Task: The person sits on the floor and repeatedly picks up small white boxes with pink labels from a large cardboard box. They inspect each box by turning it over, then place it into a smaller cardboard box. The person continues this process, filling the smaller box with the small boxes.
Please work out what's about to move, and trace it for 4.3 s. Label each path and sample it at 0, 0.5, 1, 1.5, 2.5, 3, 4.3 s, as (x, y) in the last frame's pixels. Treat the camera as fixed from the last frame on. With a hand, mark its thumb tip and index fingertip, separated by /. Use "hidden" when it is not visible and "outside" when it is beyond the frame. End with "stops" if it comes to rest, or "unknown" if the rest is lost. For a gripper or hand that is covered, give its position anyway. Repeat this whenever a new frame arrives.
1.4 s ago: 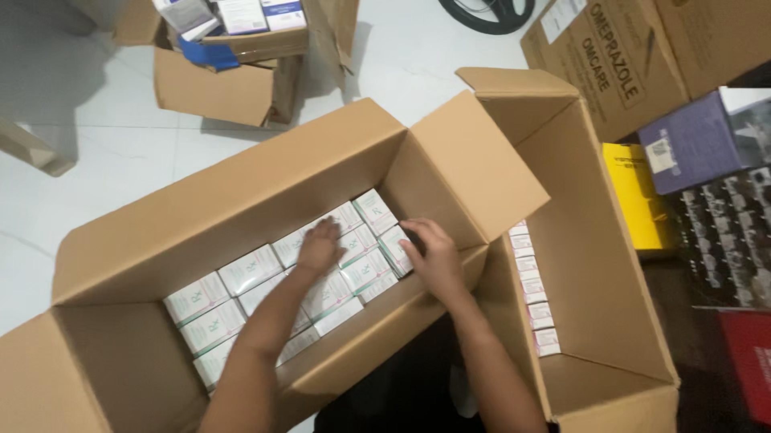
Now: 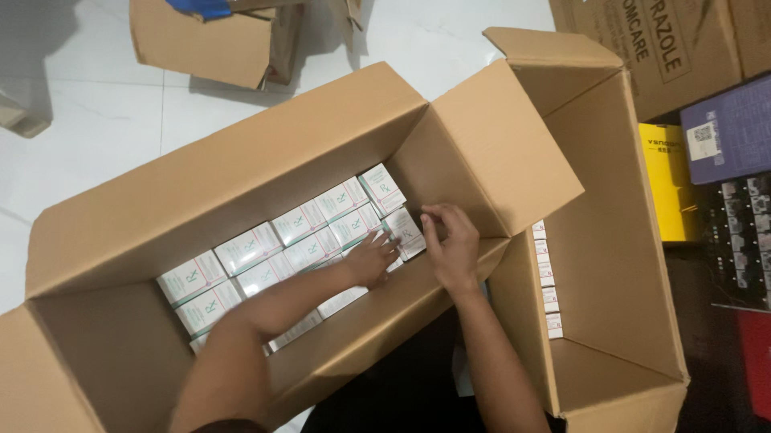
left hand: (384, 278)/(397, 255) (351, 293)/(366, 276) (323, 235)/(333, 222) (328, 313)/(331, 290) (372, 213)/(374, 198) (400, 208)/(397, 193) (252, 354)/(267, 340)

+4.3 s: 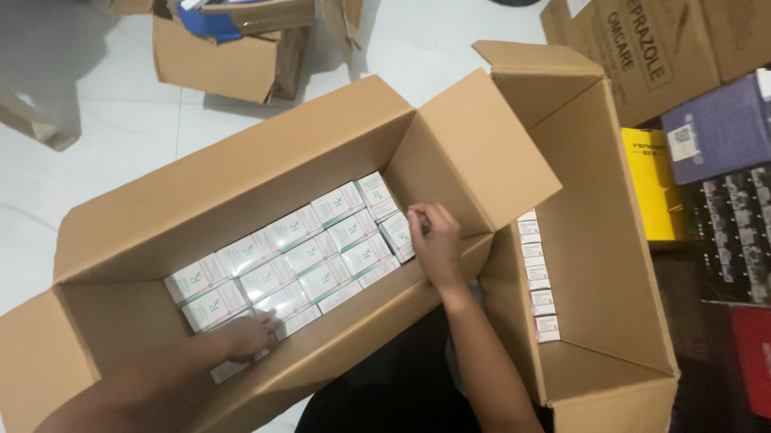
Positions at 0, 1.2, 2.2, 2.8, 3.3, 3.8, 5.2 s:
small white medicine box: hidden (380, 195) (393, 182) (384, 176) stops
small white medicine box: hidden hidden hidden (236, 345) (295, 303) (414, 215) (409, 215)
left hand: (255, 359)/(270, 345) (370, 185)/(369, 170) (391, 190)/(386, 188) (253, 343)/(263, 326) (320, 278)/(319, 274) (404, 210)/(416, 195) (390, 193)/(385, 187)
right hand: (411, 212)/(413, 208) (416, 208)/(417, 204) (422, 203)/(424, 199) (410, 201)/(413, 199) (416, 204)/(418, 201) (430, 203)/(431, 201) (420, 217)/(418, 216)

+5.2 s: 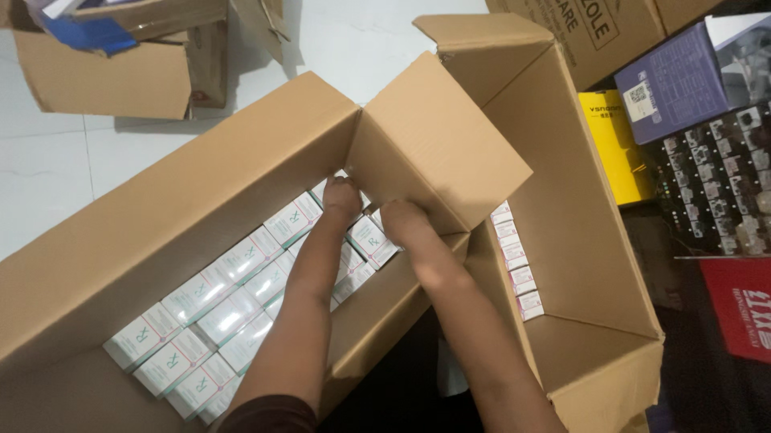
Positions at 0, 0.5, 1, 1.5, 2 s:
small white medicine box: (381, 220) (380, 221) (376, 211) (369, 201) (366, 179)
left hand: (359, 196)/(352, 189) (376, 233)/(374, 204) (373, 209)/(371, 192) (363, 196)/(365, 190) (388, 222)/(388, 221)
right hand: (392, 221)/(390, 220) (386, 223)/(383, 213) (389, 221)/(382, 207) (381, 225)/(375, 195) (383, 200)/(381, 172)

